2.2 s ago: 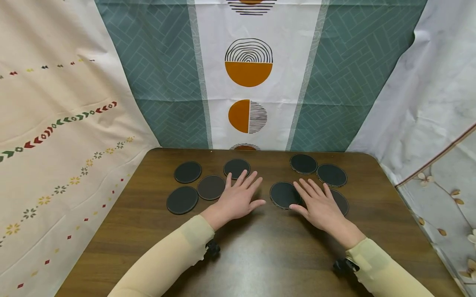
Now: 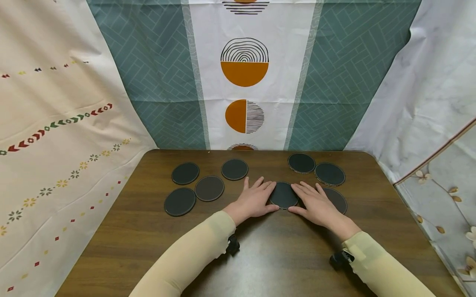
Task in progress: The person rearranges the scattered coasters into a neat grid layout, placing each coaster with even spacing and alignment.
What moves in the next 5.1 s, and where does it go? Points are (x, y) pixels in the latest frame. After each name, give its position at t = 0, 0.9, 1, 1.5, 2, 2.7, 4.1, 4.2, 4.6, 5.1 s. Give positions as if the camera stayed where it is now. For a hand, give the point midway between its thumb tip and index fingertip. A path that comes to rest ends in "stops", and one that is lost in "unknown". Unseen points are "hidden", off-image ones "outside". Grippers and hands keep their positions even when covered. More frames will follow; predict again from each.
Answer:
round black coaster: (283, 196) (276, 198) (274, 198) (266, 200) (264, 198) stops
left hand: (275, 195) (271, 197) (269, 197) (261, 200) (259, 200) (263, 206) (271, 215) unknown
right hand: (289, 197) (279, 199) (277, 200) (269, 201) (269, 200) (283, 186) (300, 166) stops

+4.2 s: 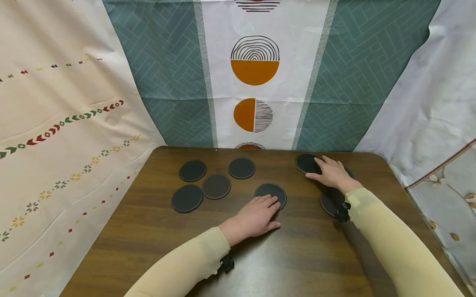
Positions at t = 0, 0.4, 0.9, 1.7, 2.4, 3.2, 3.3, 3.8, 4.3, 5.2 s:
round black coaster: (309, 163) (309, 163) (309, 164) (309, 163) (308, 164) (292, 169) (289, 169) (278, 170) (274, 170) (271, 171)
right hand: (309, 166) (311, 167) (310, 166) (310, 164) (309, 164) (293, 169) (290, 170) (279, 172) (275, 172) (272, 174)

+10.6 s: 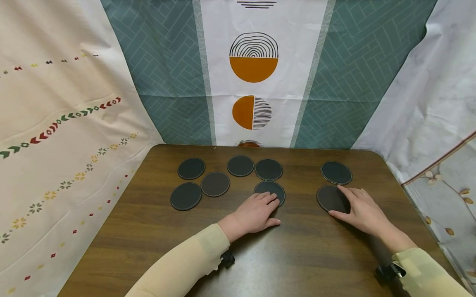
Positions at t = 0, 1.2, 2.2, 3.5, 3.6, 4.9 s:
round dark brown coaster: (333, 199) (309, 194) (301, 196) stops
right hand: (332, 200) (308, 194) (300, 198) (301, 194) (304, 191) (333, 177)

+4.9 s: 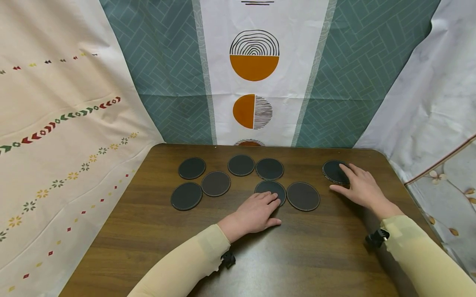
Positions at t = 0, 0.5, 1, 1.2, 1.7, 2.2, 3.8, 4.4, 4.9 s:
round black coaster: (338, 172) (338, 172) (338, 172) (337, 172) (338, 172) (336, 171) (305, 170) (301, 169) (299, 170)
right hand: (334, 176) (336, 175) (337, 172) (337, 171) (337, 172) (335, 171) (305, 170) (299, 171) (297, 172)

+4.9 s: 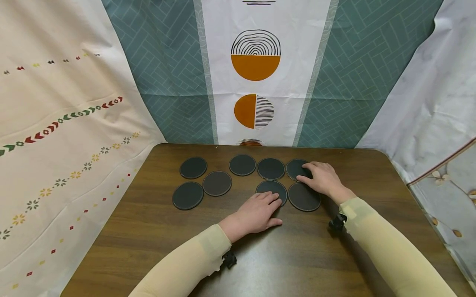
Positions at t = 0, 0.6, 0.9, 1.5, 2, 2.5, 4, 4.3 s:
left hand: (280, 212) (280, 211) (280, 211) (280, 210) (275, 207) (261, 202) (220, 187) (216, 186)
right hand: (299, 172) (299, 172) (298, 172) (295, 175) (288, 180) (277, 192) (270, 207) (270, 207)

